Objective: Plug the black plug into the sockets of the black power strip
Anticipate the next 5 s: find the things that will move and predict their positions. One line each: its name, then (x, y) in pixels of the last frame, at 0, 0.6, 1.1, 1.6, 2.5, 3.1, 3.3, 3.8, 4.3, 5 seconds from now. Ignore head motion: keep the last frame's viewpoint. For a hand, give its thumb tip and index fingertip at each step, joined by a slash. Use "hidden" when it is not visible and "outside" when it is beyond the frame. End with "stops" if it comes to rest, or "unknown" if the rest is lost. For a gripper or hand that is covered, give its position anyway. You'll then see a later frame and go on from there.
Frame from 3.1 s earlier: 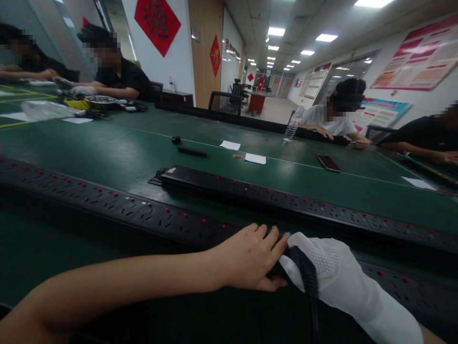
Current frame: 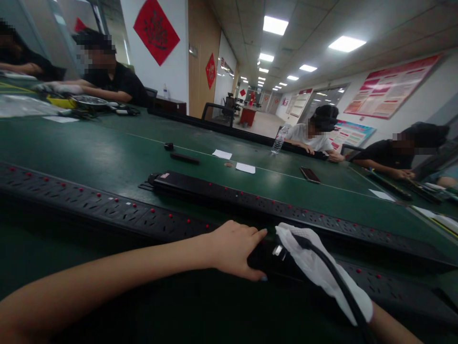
black plug with cord: (295, 244) (278, 251) (273, 258) stops
left hand: (267, 280)/(267, 234) (267, 280)/(267, 241) (265, 279)/(267, 241) (266, 277)/(264, 243) (264, 278)/(266, 241) (264, 277)/(265, 241) (265, 276)/(266, 240) (265, 276)/(265, 241) (265, 277)/(269, 235) (264, 276)/(266, 239)
right hand: (286, 238)/(284, 244) (265, 243)/(269, 243) (262, 254)/(265, 246) (263, 255)/(264, 246) (262, 255)/(265, 247) (260, 255)/(269, 248) (261, 252)/(268, 245) (260, 251)/(267, 246) (259, 251)/(270, 250) (260, 252)/(268, 246)

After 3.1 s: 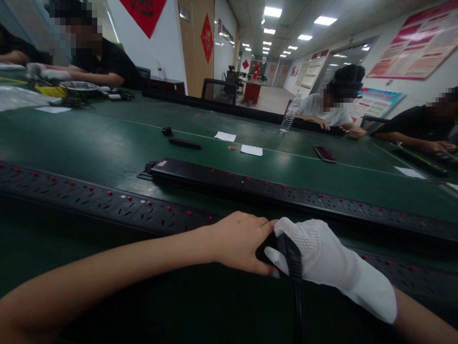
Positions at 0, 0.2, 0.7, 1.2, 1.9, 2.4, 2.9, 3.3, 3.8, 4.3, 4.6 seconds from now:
black plug with cord: (289, 250) (291, 250) (290, 253) (290, 249) (291, 251) (290, 251) (290, 251) (291, 252) (323, 261) (328, 245) (301, 239)
left hand: (278, 274)/(277, 233) (279, 274)/(279, 231) (279, 273)/(278, 232) (279, 275)/(283, 226) (278, 273)/(279, 231) (278, 273)/(279, 231) (278, 274)/(279, 232) (280, 275)/(277, 234) (281, 279)/(290, 227) (286, 278)/(288, 224) (285, 278)/(284, 226)
right hand: (273, 250)/(282, 241) (273, 246)/(281, 238) (273, 245)/(280, 238) (271, 244)/(283, 242) (272, 246)/(282, 238) (272, 247)/(281, 238) (271, 247)/(282, 238) (274, 248)/(280, 240) (303, 256)/(308, 255) (313, 235)/(313, 245) (283, 233)/(288, 231)

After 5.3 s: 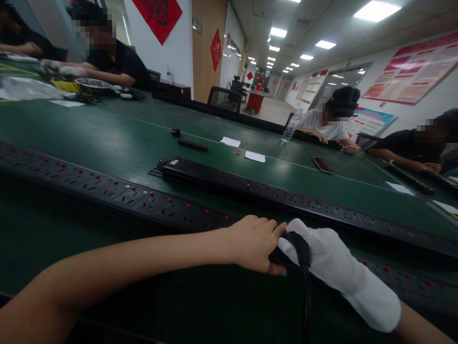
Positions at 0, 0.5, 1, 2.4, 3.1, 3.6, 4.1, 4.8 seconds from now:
black plug with cord: (298, 246) (305, 244) (298, 258) (300, 253) stops
right hand: (285, 242)/(290, 240) (295, 240)/(296, 237) (287, 250)/(289, 242) stops

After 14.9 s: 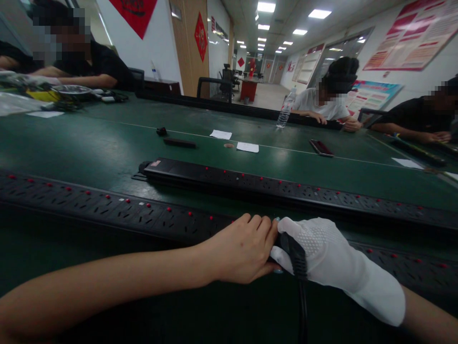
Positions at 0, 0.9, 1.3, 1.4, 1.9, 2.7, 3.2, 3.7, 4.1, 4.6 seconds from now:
black plug with cord: (293, 249) (296, 250) (292, 252) (292, 250) (366, 244) (295, 252) (300, 240) (301, 230) (301, 232) (297, 239)
left hand: (283, 268)/(276, 230) (284, 268)/(276, 230) (281, 268)/(276, 229) (280, 269)/(278, 226) (284, 273)/(289, 224) (283, 271)/(279, 232) (283, 271)/(280, 230) (281, 271)/(277, 231) (282, 270)/(279, 229) (281, 269)/(278, 234)
right hand: (277, 249)/(282, 235) (276, 250)/(283, 236) (277, 250)/(282, 242) (280, 249)/(285, 242) (340, 230)/(332, 232) (279, 243)/(288, 243) (282, 240)/(287, 239) (285, 229)/(292, 235) (287, 231)/(292, 235) (278, 236)/(285, 238)

